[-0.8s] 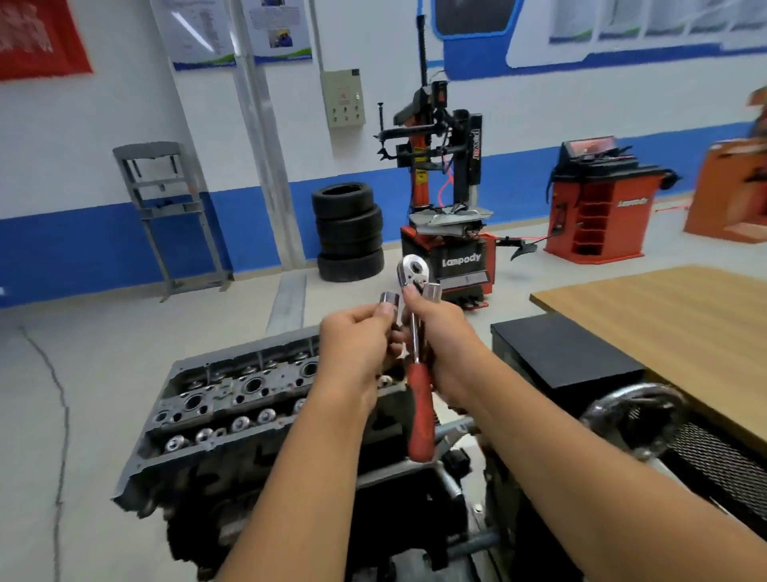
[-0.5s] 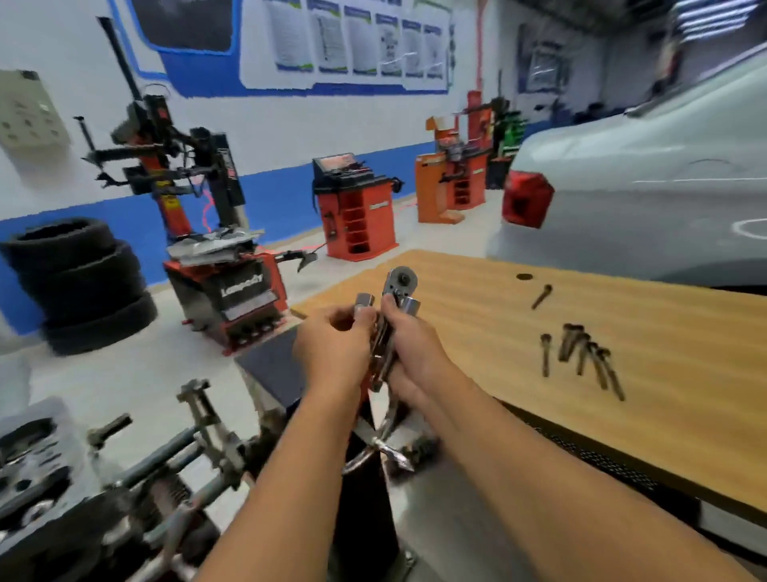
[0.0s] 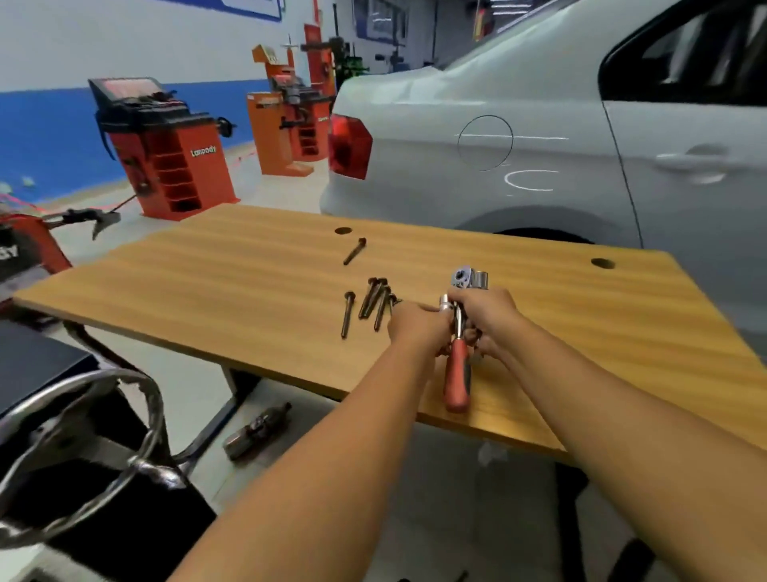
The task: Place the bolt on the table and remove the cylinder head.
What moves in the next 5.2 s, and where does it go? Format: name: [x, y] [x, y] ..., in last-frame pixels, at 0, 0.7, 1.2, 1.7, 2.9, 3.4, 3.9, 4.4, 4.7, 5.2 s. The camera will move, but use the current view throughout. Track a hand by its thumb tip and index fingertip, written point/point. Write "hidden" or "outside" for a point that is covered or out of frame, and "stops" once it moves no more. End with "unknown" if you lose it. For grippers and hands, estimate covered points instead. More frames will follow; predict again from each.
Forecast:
red-handled ratchet wrench with socket: [459, 340] [478, 348] [467, 354] [467, 354] hidden hidden hidden hidden hidden hidden
chrome socket bit: [445, 307] [465, 328] [460, 335] [460, 335] hidden hidden hidden hidden hidden hidden
aluminium cylinder head: hidden hidden hidden hidden hidden hidden hidden outside [33, 136] [232, 180]
left hand: [448, 314]/[446, 319] [488, 346]/[473, 341] [478, 369]/[437, 337] [71, 328]/[83, 312] unknown
right hand: [448, 298]/[455, 308] [495, 331]/[497, 336] [506, 340]/[505, 348] [305, 291]/[310, 283] outside outside outside [12, 234]/[14, 210] [239, 178]/[246, 164] [315, 188]/[319, 181]

